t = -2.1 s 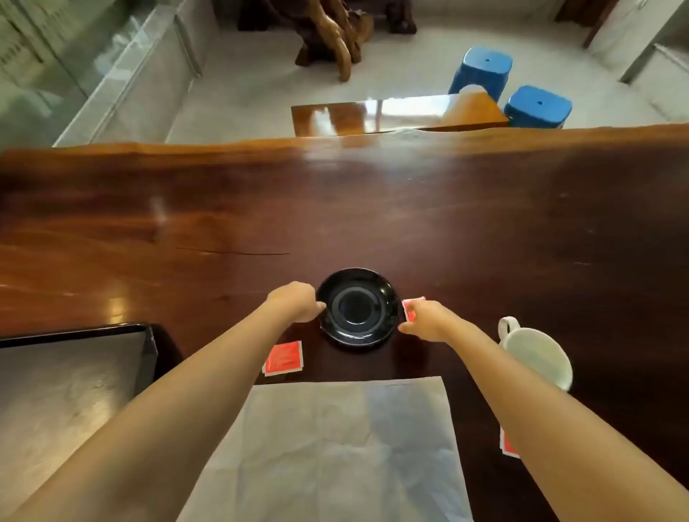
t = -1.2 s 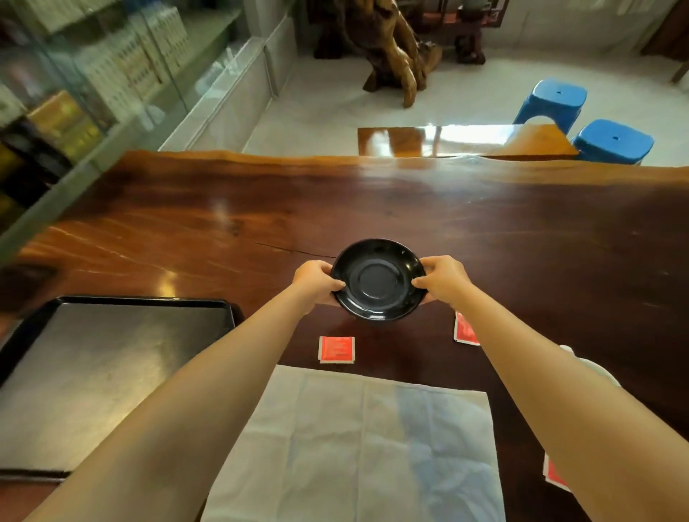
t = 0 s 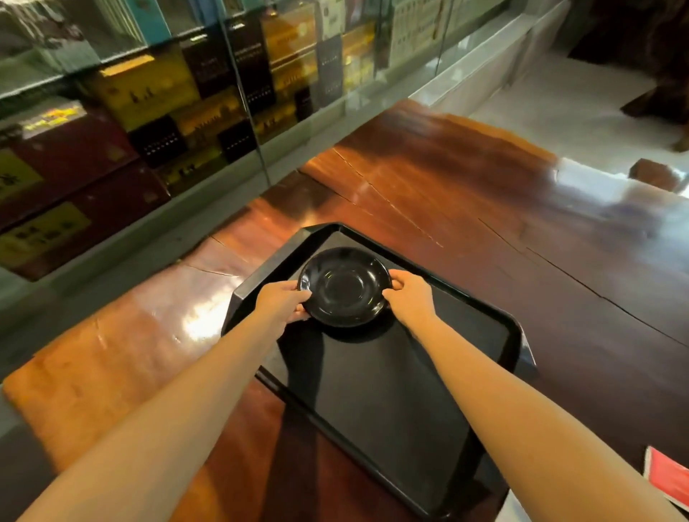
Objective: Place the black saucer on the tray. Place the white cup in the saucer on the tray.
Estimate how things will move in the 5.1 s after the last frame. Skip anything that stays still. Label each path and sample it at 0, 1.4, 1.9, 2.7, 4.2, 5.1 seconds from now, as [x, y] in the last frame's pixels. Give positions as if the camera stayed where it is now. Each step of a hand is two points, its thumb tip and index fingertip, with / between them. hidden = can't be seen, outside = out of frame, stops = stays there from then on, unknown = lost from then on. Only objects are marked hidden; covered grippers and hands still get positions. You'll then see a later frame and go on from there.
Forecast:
white cup: outside outside outside outside outside [355, 268]
left hand: [310, 295]/[312, 286] [407, 281]/[405, 282] outside outside outside [352, 304]/[346, 265]
right hand: [388, 294]/[390, 271] [480, 322]/[491, 284] outside outside outside [357, 306]/[373, 254]

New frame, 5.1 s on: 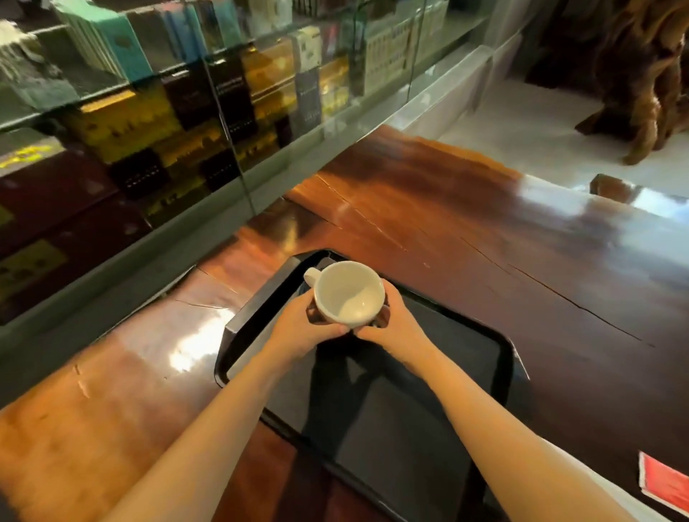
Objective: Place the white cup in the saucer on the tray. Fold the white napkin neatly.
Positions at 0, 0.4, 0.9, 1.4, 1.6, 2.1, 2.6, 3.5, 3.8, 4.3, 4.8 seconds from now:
white cup: [349, 294] [342, 293] [341, 292] [334, 283] stops
white napkin: [608, 490] [608, 490] [608, 490] [608, 490] [608, 490] [608, 490] outside outside outside outside outside
left hand: [348, 331]/[340, 292] [342, 324]/[331, 288] [339, 322]/[323, 277] [441, 367]/[434, 335] [556, 474]/[540, 421] outside outside outside outside outside outside
right hand: [353, 332]/[366, 279] [342, 328]/[355, 277] [339, 329]/[361, 279] [492, 362]/[505, 316] [602, 485]/[610, 428] outside outside outside outside outside outside

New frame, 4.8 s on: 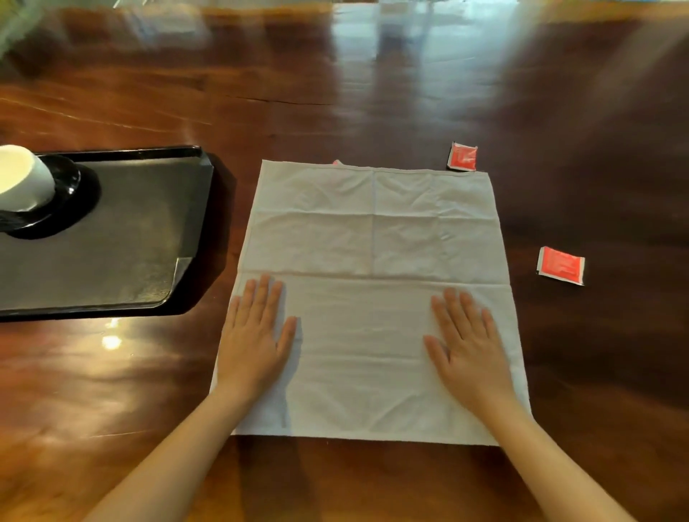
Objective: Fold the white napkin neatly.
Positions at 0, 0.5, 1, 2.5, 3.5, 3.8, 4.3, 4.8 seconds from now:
white napkin: [371, 288] [373, 286] [367, 300] [360, 272] [362, 258] stops
left hand: [293, 317]/[276, 280] [260, 435]/[292, 397] [261, 425]/[267, 421] [298, 217]/[293, 197] [280, 235]/[262, 205] [433, 264]/[423, 232] [290, 268]/[273, 227] [225, 289]/[256, 274]
right hand: [430, 333]/[439, 294] [445, 450]/[450, 419] [506, 460]/[497, 445] [351, 214]/[355, 190] [448, 218]/[459, 194] [448, 221]/[458, 194] [414, 241]/[430, 212] [484, 324]/[456, 285]

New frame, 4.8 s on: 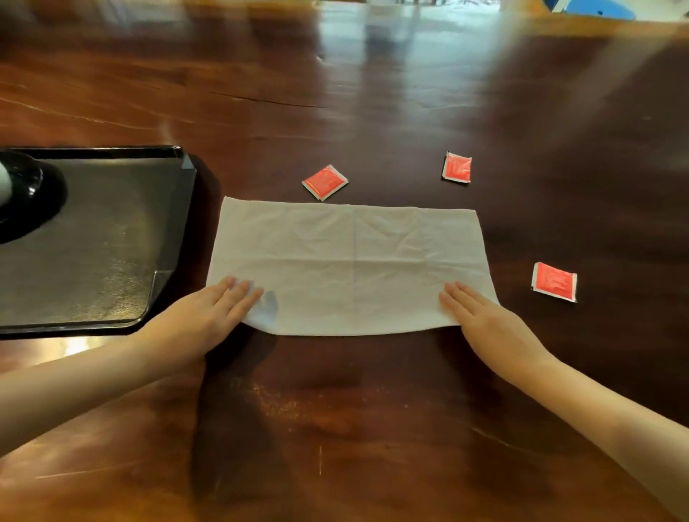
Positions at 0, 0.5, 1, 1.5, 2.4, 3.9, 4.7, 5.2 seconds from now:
white napkin: [353, 267] [379, 256] [350, 216] [350, 236] [347, 241] [354, 238] [338, 237] [416, 106]
left hand: [208, 306]/[242, 288] [204, 241]/[230, 250] [222, 161]/[226, 166] [212, 242]/[228, 222] [304, 229]/[302, 200] [300, 231]/[287, 198] [404, 259]/[410, 228] outside
right hand: [479, 340]/[451, 300] [562, 222]/[560, 217] [488, 168]/[483, 172] [486, 234]/[476, 216] [330, 226]/[334, 199] [441, 231]/[475, 209] [456, 210]/[461, 225] outside

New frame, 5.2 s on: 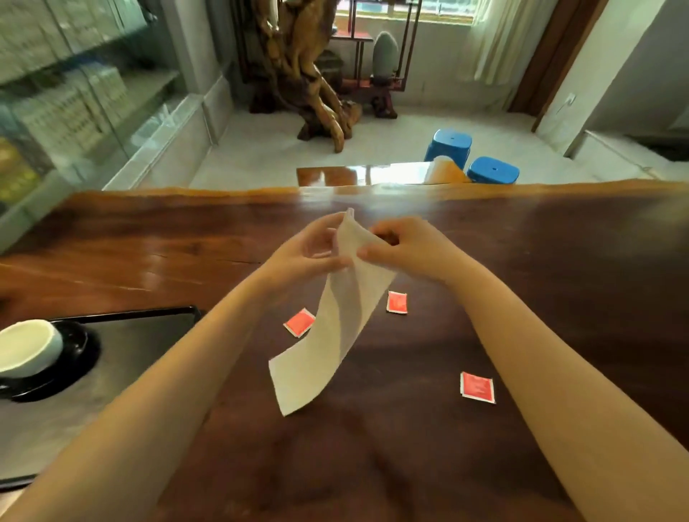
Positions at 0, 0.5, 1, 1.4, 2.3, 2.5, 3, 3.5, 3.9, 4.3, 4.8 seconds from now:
white napkin: [334, 323] [376, 299] [367, 228] [365, 357] [362, 418] [357, 404] [357, 406] [361, 403] [349, 396] [347, 400] [351, 393]
left hand: [354, 263]/[353, 218] [354, 199]/[363, 190] [354, 141]/[355, 141] [336, 347]/[340, 340] [343, 371]/[348, 364] [342, 353]/[350, 347] [334, 415]/[327, 392] [346, 438]/[334, 407] [319, 399]/[297, 380] [333, 409]/[307, 392] [346, 392]/[324, 373]
right hand: [357, 250]/[361, 260] [379, 172]/[376, 179] [388, 142]/[383, 136] [384, 345]/[376, 337] [381, 369]/[374, 362] [375, 350]/[369, 346] [373, 354]/[371, 353] [386, 352]/[385, 356] [347, 371]/[341, 349] [356, 370]/[349, 345] [357, 368]/[352, 342]

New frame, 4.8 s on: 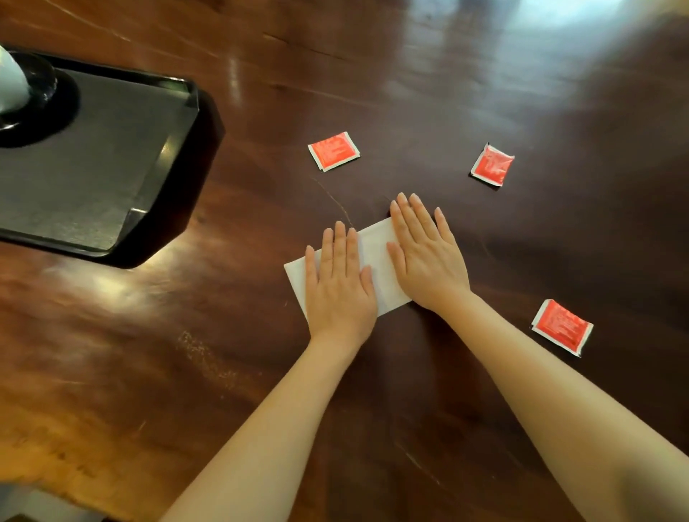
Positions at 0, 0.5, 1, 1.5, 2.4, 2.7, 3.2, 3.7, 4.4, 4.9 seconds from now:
white napkin: [371, 269] [368, 277] [373, 279] [335, 287] [324, 283] [323, 292] [330, 291] [320, 289] stops
left hand: [364, 265]/[344, 230] [336, 279]/[314, 242] [361, 321]/[367, 288] [294, 287]/[295, 259] [284, 270]/[294, 245] [297, 259]/[304, 235] [317, 285]/[314, 253] [295, 319]/[291, 304] [289, 317]/[290, 302] [289, 258]/[284, 264]
right hand: [392, 240]/[398, 203] [429, 236]/[446, 218] [431, 254]/[437, 259] [363, 230]/[378, 239] [291, 316]/[292, 294] [389, 287]/[386, 255] [346, 285]/[348, 245] [324, 344]/[313, 295] [312, 322]/[306, 296] [307, 335]/[303, 294]

